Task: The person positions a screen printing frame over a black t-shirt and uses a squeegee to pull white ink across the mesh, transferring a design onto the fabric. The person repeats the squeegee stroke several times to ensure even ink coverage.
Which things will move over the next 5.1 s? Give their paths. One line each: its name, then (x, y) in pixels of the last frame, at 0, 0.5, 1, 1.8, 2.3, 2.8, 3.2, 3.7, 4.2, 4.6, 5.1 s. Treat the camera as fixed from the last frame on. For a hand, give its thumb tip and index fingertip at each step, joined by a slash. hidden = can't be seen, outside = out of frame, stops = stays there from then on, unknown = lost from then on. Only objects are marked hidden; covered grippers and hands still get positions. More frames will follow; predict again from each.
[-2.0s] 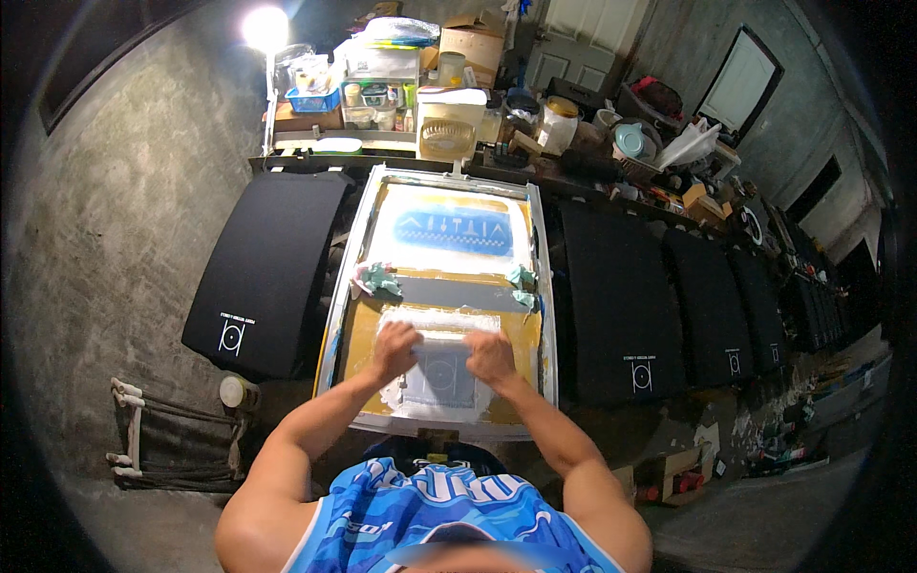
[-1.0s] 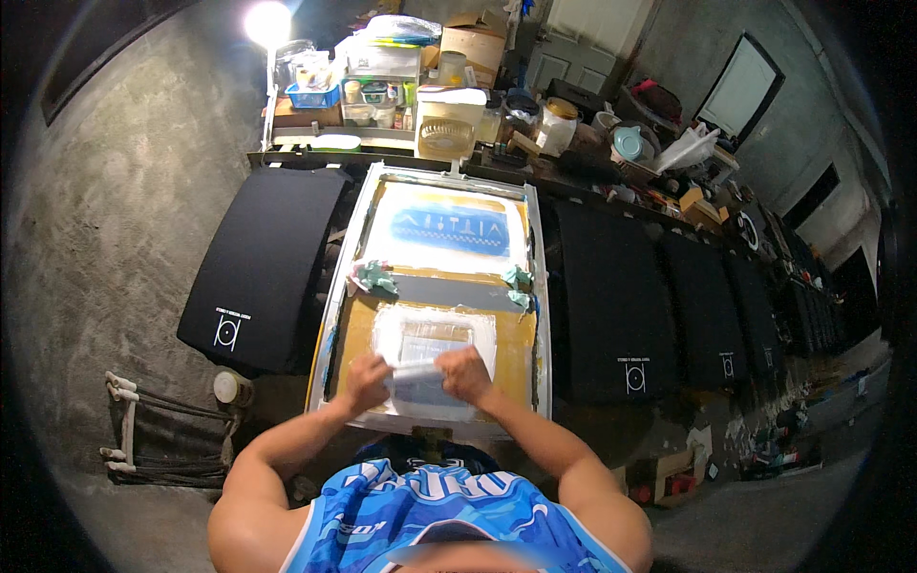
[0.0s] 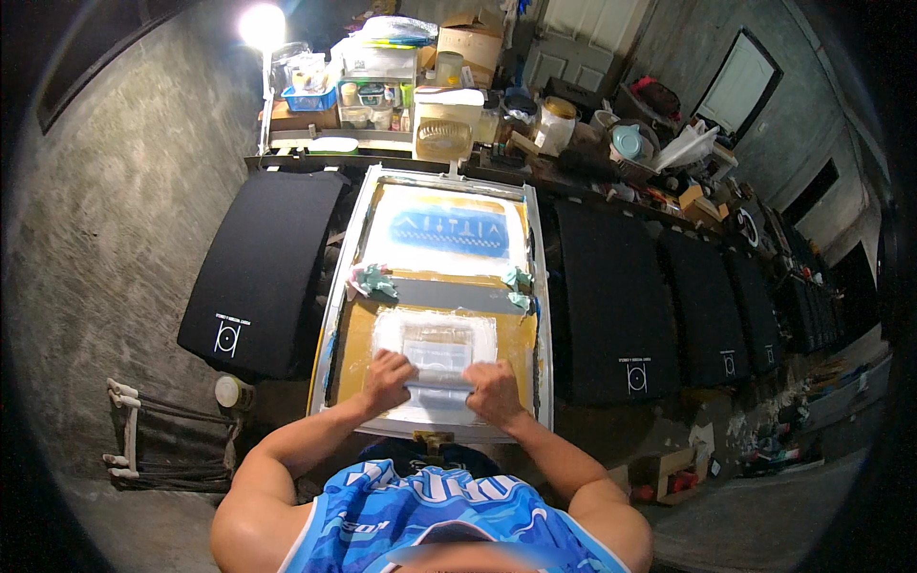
squeegee: (440, 381) (433, 333) (433, 339) (430, 397) (431, 338) (432, 359) (434, 364) (437, 439) (531, 433) stops
left hand: (405, 383)/(412, 376) (404, 336)/(407, 328) (406, 345)/(410, 337) (397, 397)/(402, 390) (402, 347)/(406, 342) (399, 368)/(405, 360) (399, 370)/(403, 364) (400, 452)/(412, 436) (324, 394)/(318, 384) (321, 384)/(324, 401) (315, 380)/(316, 398)
right hand: (472, 391)/(469, 383) (465, 338)/(457, 332) (464, 348)/(462, 346) (464, 405)/(458, 397) (462, 348)/(458, 345) (464, 374)/(461, 367) (468, 377)/(466, 372) (471, 456)/(463, 436) (550, 413)/(561, 400) (555, 403)/(549, 416) (550, 403)/(545, 417)

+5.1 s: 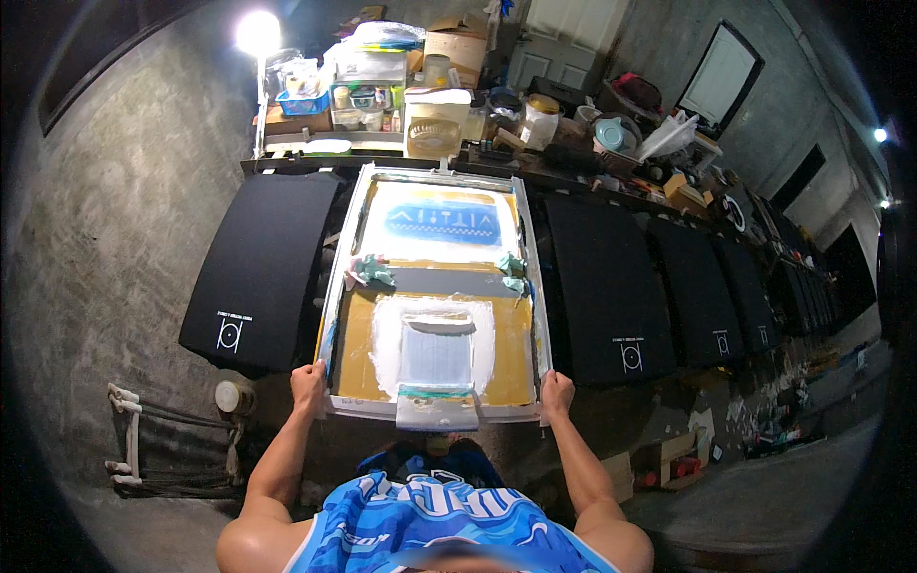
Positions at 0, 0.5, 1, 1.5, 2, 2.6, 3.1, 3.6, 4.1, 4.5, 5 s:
screen printing frame: (437, 282) (479, 274) (582, 278) (643, 298) (645, 289) (647, 283) (682, 292) (689, 295) (681, 284) stops
left hand: (321, 360)/(323, 379) (365, 360)/(367, 380) (526, 372)/(528, 390) (612, 383)/(607, 397) (605, 370)/(601, 385) (607, 357)/(603, 372) (659, 367)/(655, 381) (665, 367)/(659, 381) (646, 353)/(640, 364) (649, 350)/(643, 366) (643, 351)/(633, 362)
right hand: (552, 370)/(548, 385) (595, 365)/(590, 380) (675, 351)/(672, 363) (714, 358)/(711, 368) (712, 354)/(708, 364) (711, 347)/(708, 357) (732, 343)/(729, 351) (734, 344)/(731, 353) (729, 335)/(725, 345) stops

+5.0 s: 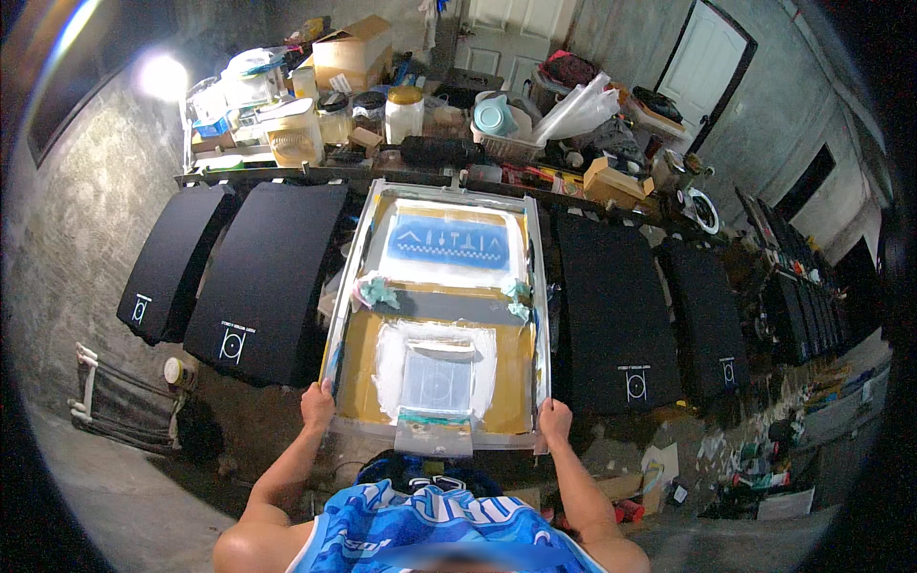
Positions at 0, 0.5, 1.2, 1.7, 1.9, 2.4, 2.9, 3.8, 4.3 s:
squeegee: (434, 435) (427, 432) (443, 350) (437, 393) (446, 337) (437, 387) (434, 423) (443, 335) (431, 407)
left hand: (328, 381)/(321, 390) (385, 444)/(401, 429) (417, 351)/(419, 345) (410, 392)/(413, 384) (418, 349)/(421, 341) (408, 393)/(411, 387) (406, 426)/(409, 419) (410, 348)/(416, 343) (401, 410)/(405, 403)
right hand: (547, 401)/(547, 408) (466, 453)/(460, 433) (469, 360)/(472, 356) (465, 398)/(465, 392) (471, 353)/(470, 347) (468, 400)/(464, 392) (464, 428)/(460, 421) (467, 350)/(465, 348) (463, 412)/(457, 406)

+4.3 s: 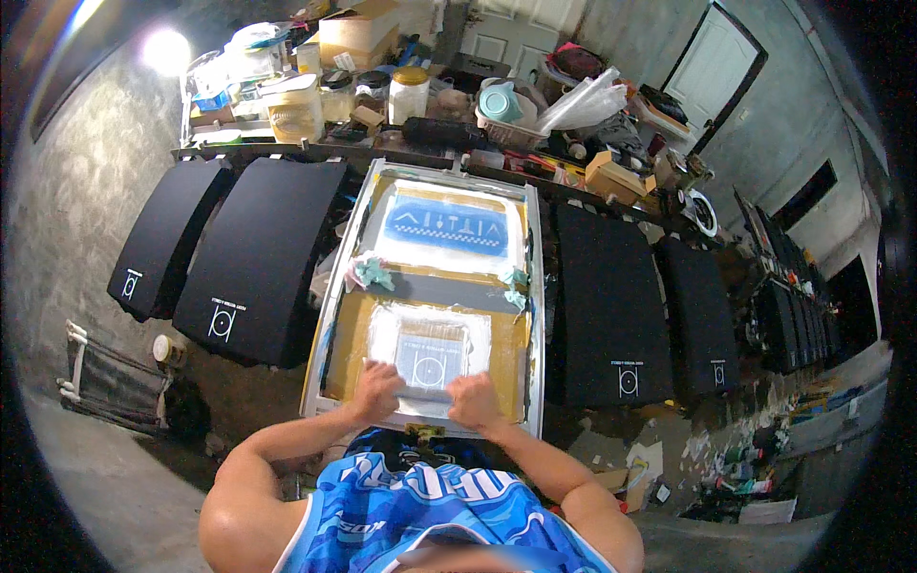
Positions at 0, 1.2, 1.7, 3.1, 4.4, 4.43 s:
screen printing frame: (437, 289) (437, 289) (436, 301) (523, 290) (622, 298) (621, 296)
squeegee: (424, 393) (422, 420) (702, 404) stops
left hand: (394, 394)/(399, 387) (358, 416)/(366, 400) (311, 374)/(312, 390) (376, 357)/(373, 377) (520, 361)/(514, 376) (517, 359)/(511, 374)
right hand: (459, 399)/(453, 392) (474, 442)/(471, 416) (542, 400)/(537, 412) (603, 413)/(592, 426) (673, 402)/(665, 413) (671, 402)/(663, 413)

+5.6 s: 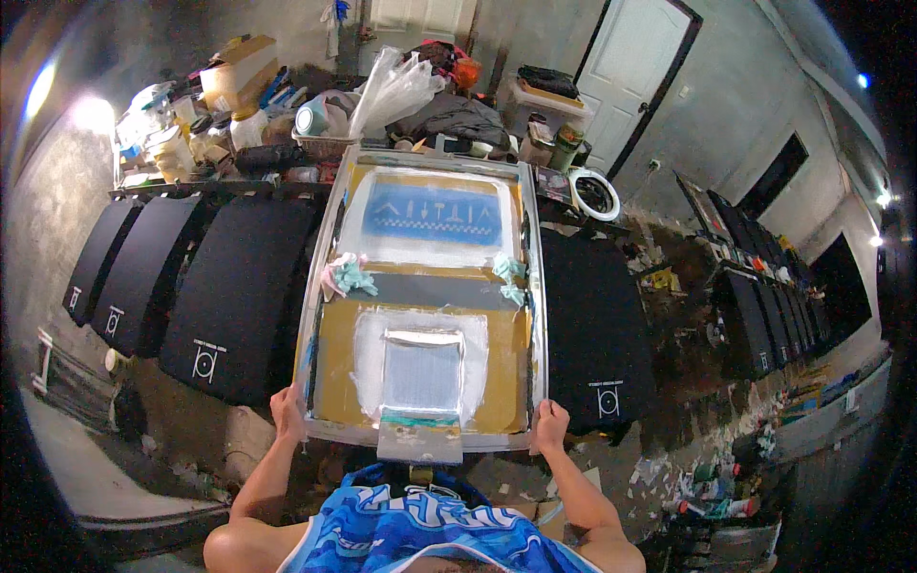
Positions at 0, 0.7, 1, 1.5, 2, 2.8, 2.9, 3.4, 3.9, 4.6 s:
screen printing frame: (426, 289) (435, 325) (419, 326) (409, 328) (407, 329) (409, 320) stops
squeegee: (420, 440) (420, 440) (420, 440) (420, 440) (420, 440) (420, 440) (420, 440) (402, 462) (403, 411) (403, 415)
left hand: (293, 386)/(298, 404) (317, 435)/(322, 446) (298, 423)/(304, 434) (286, 416)/(290, 429) (286, 414)/(288, 426) (293, 402)/(292, 413) (295, 405)/(292, 415) (328, 443)/(322, 426) (369, 414)/(374, 406) (373, 416)/(375, 407)
right hand: (545, 401)/(538, 416) (559, 424)/(554, 437) (539, 428)/(534, 442) (523, 436)/(519, 446) (521, 432)/(516, 443) (522, 419)/(516, 433) (523, 421)/(518, 433) (436, 474)/(432, 452) (436, 423)/(431, 414) (437, 421)/(434, 415)

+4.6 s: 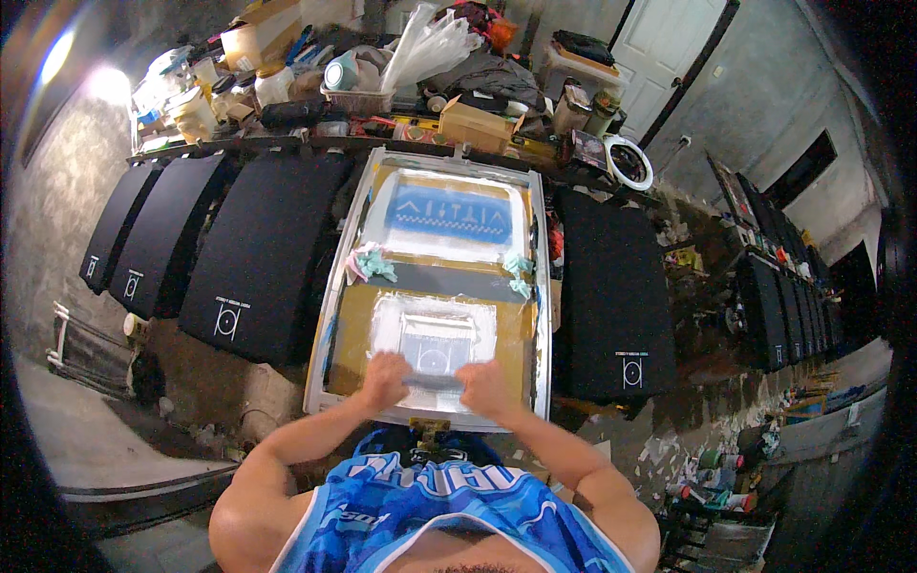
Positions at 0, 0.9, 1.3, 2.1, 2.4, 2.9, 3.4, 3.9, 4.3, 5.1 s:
squeegee: (433, 381) (431, 337) (440, 361) (421, 334) (426, 376) (435, 333) (433, 344) (427, 388) (430, 417) (415, 431)
left hand: (403, 381)/(406, 372) (405, 342)/(405, 336) (409, 369)/(409, 360) (394, 336)/(398, 329) (396, 381)/(399, 374) (407, 343)/(407, 335) (403, 356)/(405, 348) (399, 396)/(403, 386) (372, 414)/(383, 397) (310, 365)/(311, 386)
right hand: (468, 389)/(466, 382) (463, 349)/(459, 342) (473, 369)/(466, 360) (453, 350)/(451, 343) (459, 390)/(459, 384) (466, 349)/(463, 341) (468, 359)/(463, 348) (466, 403)/(459, 389) (472, 439)/(458, 413) (548, 401)/(541, 415)

